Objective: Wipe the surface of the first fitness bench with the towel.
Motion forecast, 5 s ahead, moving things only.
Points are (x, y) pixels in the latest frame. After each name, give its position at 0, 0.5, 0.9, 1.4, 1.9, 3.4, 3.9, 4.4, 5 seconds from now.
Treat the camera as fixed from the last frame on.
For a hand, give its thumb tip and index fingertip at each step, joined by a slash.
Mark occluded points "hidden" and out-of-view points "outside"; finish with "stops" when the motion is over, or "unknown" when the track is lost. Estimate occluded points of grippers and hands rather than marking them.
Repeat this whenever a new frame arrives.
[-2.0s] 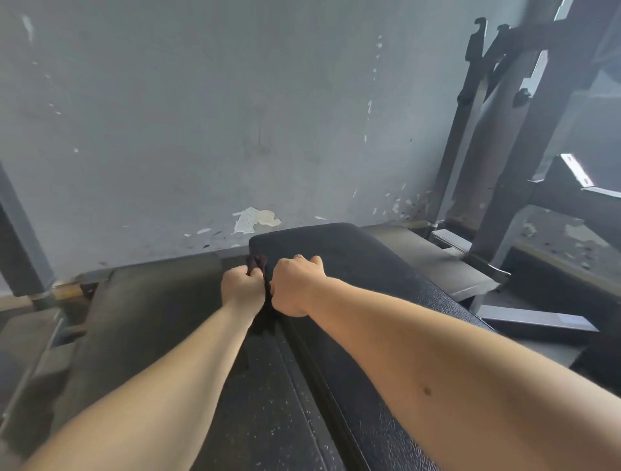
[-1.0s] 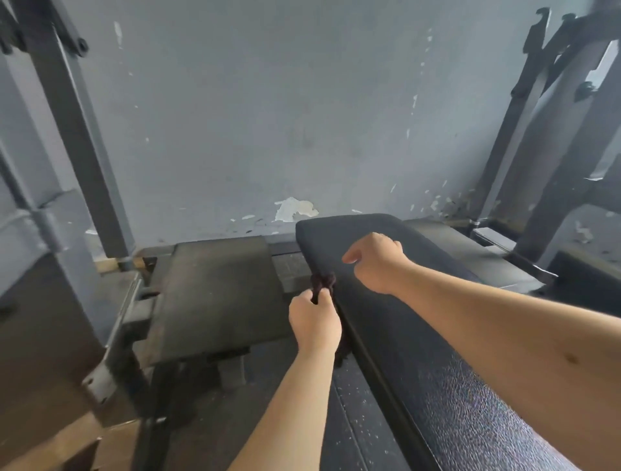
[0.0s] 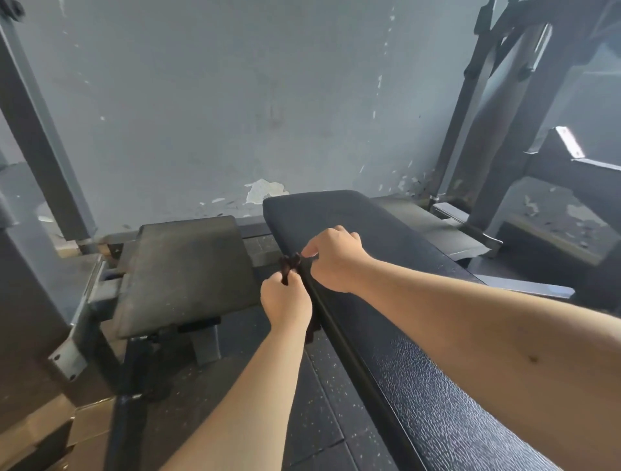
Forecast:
dark brown towel: (294, 270) (306, 281) (311, 297) (305, 298) (295, 268) (310, 316) (322, 390) outside outside
left hand: (289, 272)/(290, 277) (297, 278)/(308, 287) (305, 298)/(313, 305) (305, 295)/(312, 302) (287, 268)/(297, 278) (304, 323)/(299, 321) unknown
right hand: (324, 260)/(306, 250) (339, 275)/(313, 271) (344, 282)/(324, 270) (336, 280)/(316, 271) (345, 276)/(322, 257) (390, 290)/(369, 282) (446, 375)/(421, 360) outside/(344, 409) outside

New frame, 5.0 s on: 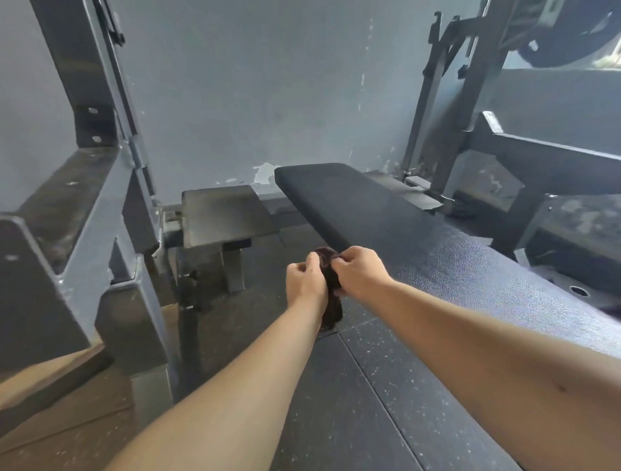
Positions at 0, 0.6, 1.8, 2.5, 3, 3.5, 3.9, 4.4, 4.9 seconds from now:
dark brown towel: (331, 286) (327, 245) (340, 243) (358, 276) (342, 233) (352, 249) (347, 259) (387, 324) (367, 292)
left hand: (312, 253)/(317, 267) (327, 235)/(334, 249) (336, 238)/(338, 247) (349, 254)/(350, 254) (343, 233)/(341, 228) (391, 267)/(395, 267) (351, 260)/(344, 254) (375, 299)/(377, 310) (357, 266)/(354, 267)
right hand: (336, 262)/(330, 271) (364, 250)/(363, 255) (379, 253)/(370, 262) (402, 242)/(385, 234) (424, 266)/(406, 261) (416, 261)/(399, 254) (405, 272)/(393, 260) (391, 274)/(377, 266) (399, 290)/(384, 277)

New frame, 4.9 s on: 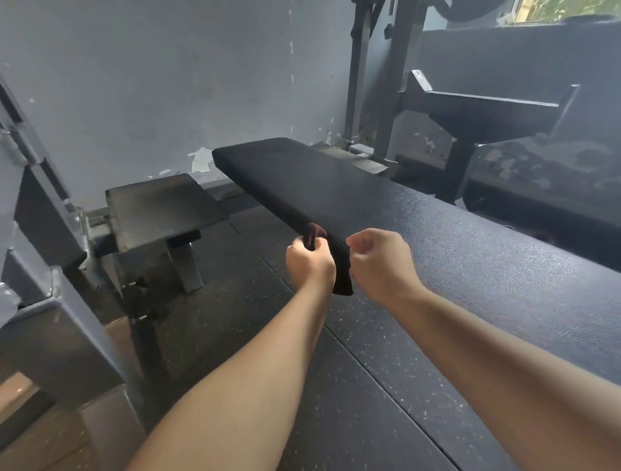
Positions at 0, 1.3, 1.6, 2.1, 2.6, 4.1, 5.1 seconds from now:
dark brown towel: (330, 260) (343, 279) (331, 269) (339, 277) (349, 272) (359, 281) (362, 269)
left hand: (316, 236)/(313, 238) (332, 251)/(330, 259) (323, 242)/(311, 241) (317, 254)/(324, 259) (346, 248)/(333, 258) (355, 259)/(346, 264) (380, 277)/(379, 271)
right hand: (361, 251)/(344, 241) (400, 286)/(396, 292) (403, 286)/(396, 282) (402, 279)/(396, 283) (397, 280)/(394, 286) (403, 272)/(400, 259) (350, 237)/(345, 220)

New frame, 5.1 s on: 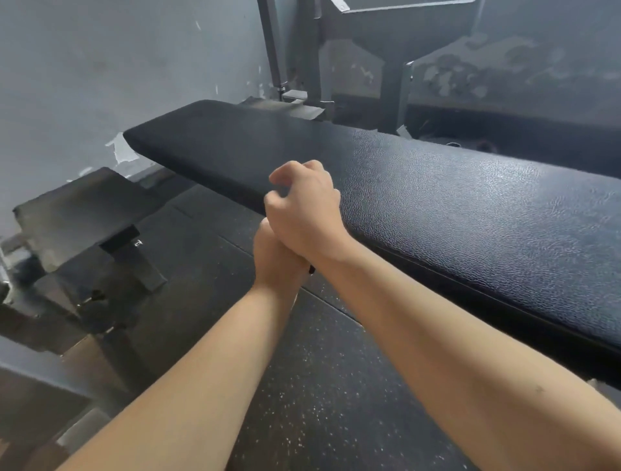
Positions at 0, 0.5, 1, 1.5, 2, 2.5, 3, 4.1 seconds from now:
dark brown towel: (302, 222) (301, 216) (304, 217) (342, 235) (338, 244) (404, 278) (346, 260) (495, 375)
left hand: (315, 225)/(312, 220) (313, 210)/(298, 219) (314, 213)/(294, 222) (356, 233)/(340, 238) (345, 241)/(334, 248) (422, 279)/(404, 275) (345, 248)/(342, 258) (476, 331)/(491, 359)
right hand: (276, 193)/(268, 176) (329, 176)/(317, 170) (408, 214)/(390, 202) (449, 254)/(432, 232) (494, 282)/(476, 259) (507, 287)/(485, 262) (513, 285)/(490, 260) (500, 360)/(482, 354)

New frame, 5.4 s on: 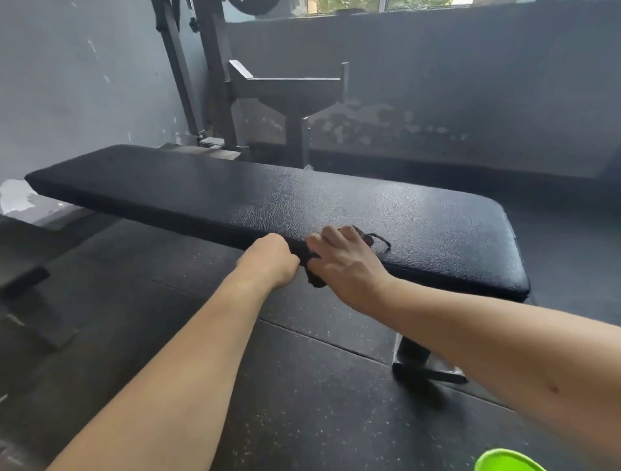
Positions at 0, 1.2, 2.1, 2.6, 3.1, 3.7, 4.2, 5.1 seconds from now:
dark brown towel: (335, 255) (395, 271) (393, 272) (499, 307) (518, 328) (541, 278) (521, 304) (528, 281)
left hand: (293, 260)/(288, 267) (323, 262)/(311, 265) (325, 275)/(311, 283) (422, 261)/(410, 256) (485, 305)/(487, 281) (475, 295)/(488, 281) stops
right hand: (321, 267)/(326, 273) (380, 284)/(370, 282) (374, 289)/(359, 274) (502, 315)/(468, 299) (520, 308)/(533, 309) (547, 265)/(553, 263) (529, 281)/(524, 291) (529, 273)/(526, 263)

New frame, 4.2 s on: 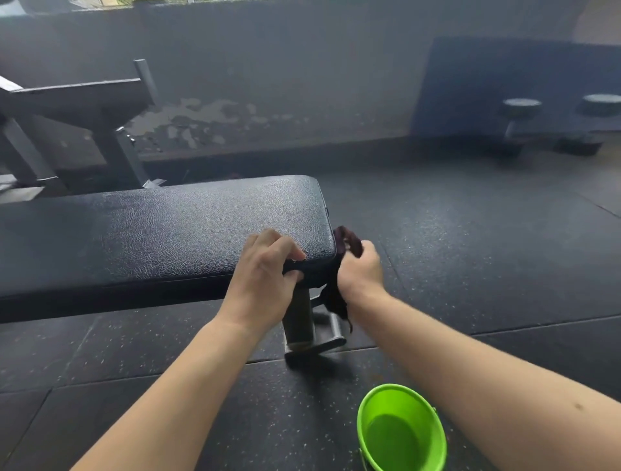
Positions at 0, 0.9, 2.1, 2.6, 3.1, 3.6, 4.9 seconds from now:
dark brown towel: (342, 264) (340, 243) (306, 265) (223, 273) (164, 279) (64, 291) (42, 308)
left hand: (297, 274)/(299, 258) (298, 273)/(299, 260) (160, 263)/(164, 266) (61, 294)/(68, 283) (16, 327)/(18, 306) (2, 343)/(17, 334) outside
right hand: (341, 242)/(341, 252) (339, 236)/(334, 227) (299, 273)/(276, 268) (210, 277)/(189, 283) (150, 287)/(125, 296) (25, 297)/(18, 305) (37, 290)/(19, 293)

